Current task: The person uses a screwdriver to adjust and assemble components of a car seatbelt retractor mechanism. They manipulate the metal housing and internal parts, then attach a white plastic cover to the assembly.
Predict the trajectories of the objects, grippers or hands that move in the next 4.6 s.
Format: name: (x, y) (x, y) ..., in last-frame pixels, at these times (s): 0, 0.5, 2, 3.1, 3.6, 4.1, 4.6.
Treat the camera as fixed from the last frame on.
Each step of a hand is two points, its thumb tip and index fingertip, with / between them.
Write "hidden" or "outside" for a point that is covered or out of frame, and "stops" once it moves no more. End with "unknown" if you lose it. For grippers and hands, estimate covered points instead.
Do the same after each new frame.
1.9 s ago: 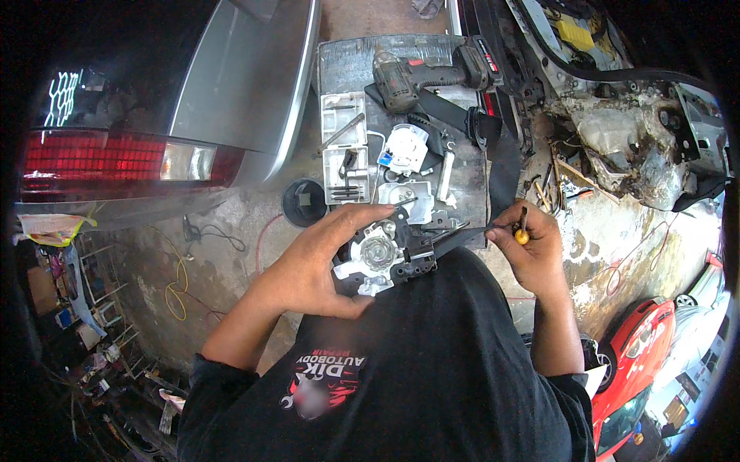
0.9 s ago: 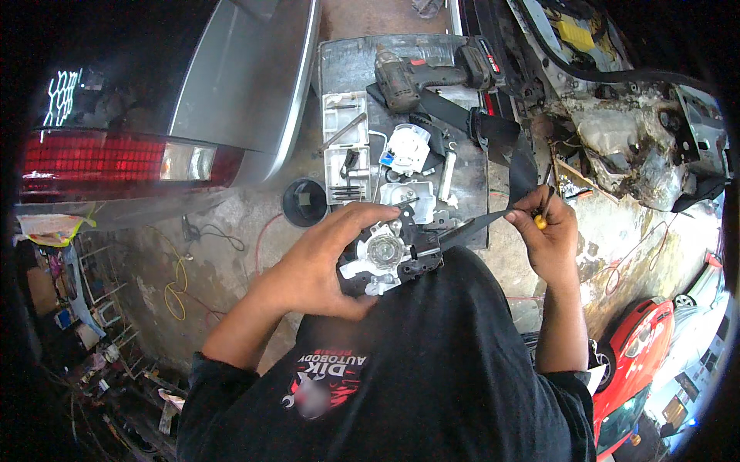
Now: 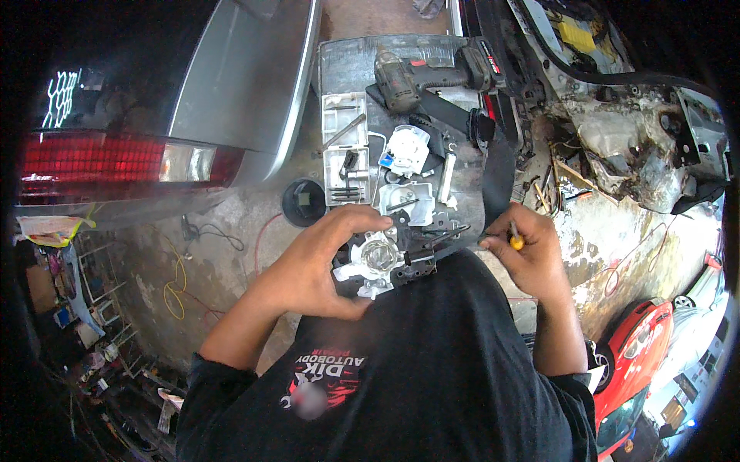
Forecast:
metal seatbelt retractor mechanism: (382, 256) (379, 259) (445, 348) (399, 323) (400, 319) (423, 295) (433, 288)
white plastic cover with blue insert: (406, 149) (406, 149) (406, 149) (395, 150) (404, 139) (493, 138) (509, 186)
yellow-handled screwdriver: (516, 239) (575, 207) (554, 155) hidden hidden (519, 206) (529, 254)
black seatbelt strap: (498, 185) (554, 171) (529, 157) (447, 144) stops
left hand: (364, 295)/(389, 223) (361, 300)/(382, 228) (455, 377)/(431, 324) (410, 361)/(380, 296) (411, 359)/(376, 290) (422, 340)/(405, 265) (433, 332)/(424, 251)
right hand: (485, 241)/(500, 235) (541, 201)/(548, 201) (527, 174)/(533, 169) (399, 178)/(418, 129) (412, 156)/(421, 116) (547, 127)/(448, 136) (578, 183)/(434, 164)

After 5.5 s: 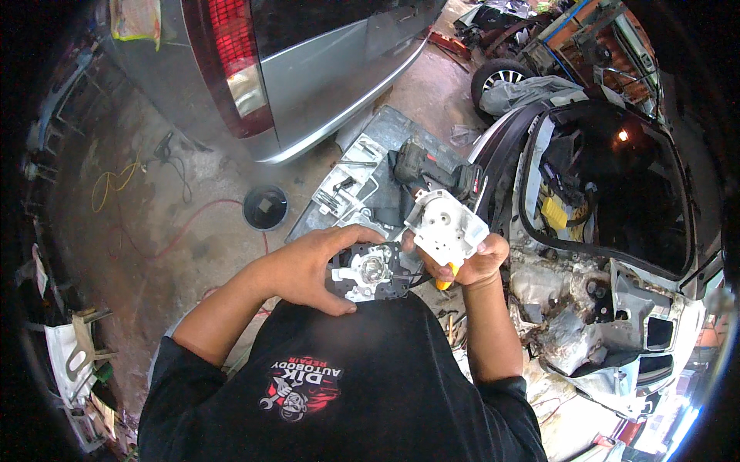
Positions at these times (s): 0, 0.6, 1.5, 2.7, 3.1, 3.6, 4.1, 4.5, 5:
metal seatbelt retractor mechanism: (369, 270) (368, 272) (367, 272) (360, 267) (356, 269) (363, 269) (368, 264) (370, 258) (374, 256)
white plastic cover with blue insert: (446, 228) (455, 233) (433, 245) (393, 281) (396, 285) (424, 261) (426, 256) (420, 241) (441, 225)
yellow-handled screwdriver: (446, 275) (457, 277) (453, 260) (433, 277) (456, 286) (481, 274) (484, 246) (465, 205) (492, 234)
left hand: (348, 308)/(380, 241) (346, 312)/(373, 240) (345, 313)/(376, 236) (345, 309)/(381, 238) (348, 309)/(384, 244) (348, 308)/(376, 237) (350, 304)/(379, 234) (348, 293)/(371, 228) (347, 290)/(370, 227)
right hand: (490, 242)/(419, 197) (511, 234)/(433, 205) (440, 277)/(424, 227) (399, 288)/(422, 273) (427, 272)/(427, 286) (460, 257)/(451, 263) (453, 236)/(448, 240) (433, 202)/(427, 210) (476, 207)/(468, 210)

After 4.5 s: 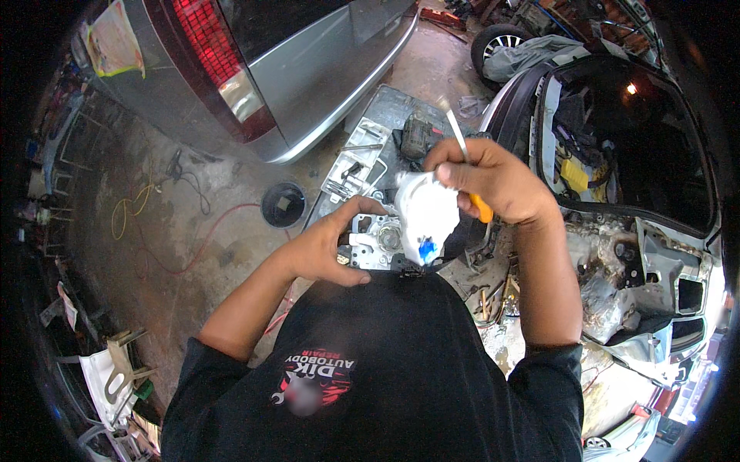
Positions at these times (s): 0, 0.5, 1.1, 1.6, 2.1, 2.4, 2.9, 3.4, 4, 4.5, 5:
metal seatbelt retractor mechanism: (383, 241) (387, 239) (369, 251) (367, 252) (375, 250) (389, 252) (373, 254) (371, 250) (377, 257) stops
white plastic cover with blue insert: (427, 217) (449, 198) (418, 255) (412, 256) (427, 247) (456, 249) (413, 257) (414, 223) (418, 258) (414, 255) (411, 256)
yellow-handled screwdriver: (471, 173) (505, 201) (481, 272) (474, 273) (480, 270) (509, 240) (397, 202) (465, 186) (471, 234) (466, 220) (448, 254)
left hand: (363, 280)/(380, 211) (362, 277)/(379, 209) (373, 290)/(385, 215) (377, 292)/(387, 216) (377, 290)/(388, 214) (378, 293)/(391, 219) (379, 290)/(391, 217) (378, 287)/(385, 212) (386, 295)/(397, 213) stops
right hand: (435, 174)/(431, 184) (484, 174)/(477, 179) (459, 263)/(461, 263) (451, 265)/(452, 263) (465, 256)/(469, 259) (486, 226)/(479, 225) (399, 233)/(396, 232) (427, 189)/(423, 196) (437, 222)/(431, 228) (436, 232)/(432, 215) (422, 290)/(430, 218)

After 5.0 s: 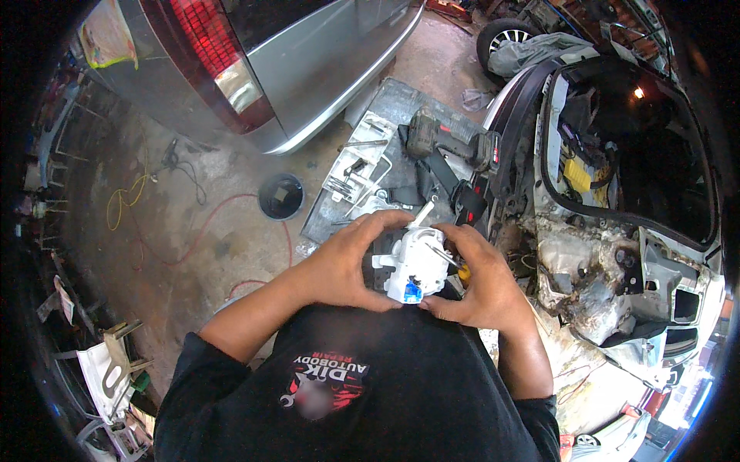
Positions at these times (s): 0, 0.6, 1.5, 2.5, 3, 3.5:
metal seatbelt retractor mechanism: (383, 262) (381, 265) (392, 257) (364, 254) (391, 261) (384, 267)
white plastic cover with blue insert: (417, 266) (425, 273) (472, 263) (406, 252) (438, 246) (419, 271)
yellow-handled screwdriver: (456, 266) (487, 268) (522, 283) (428, 206) (486, 268) (461, 289)
left hand: (390, 302)/(406, 216) (389, 306)/(396, 224) (372, 298)/(384, 222) (379, 295)/(395, 216) (389, 299)/(405, 220) (389, 308)/(410, 227)
right hand: (428, 301)/(439, 228) (450, 271)/(453, 267) (492, 277)/(493, 268) (417, 230)/(420, 193) (446, 285)/(455, 213) (434, 302)/(427, 233)

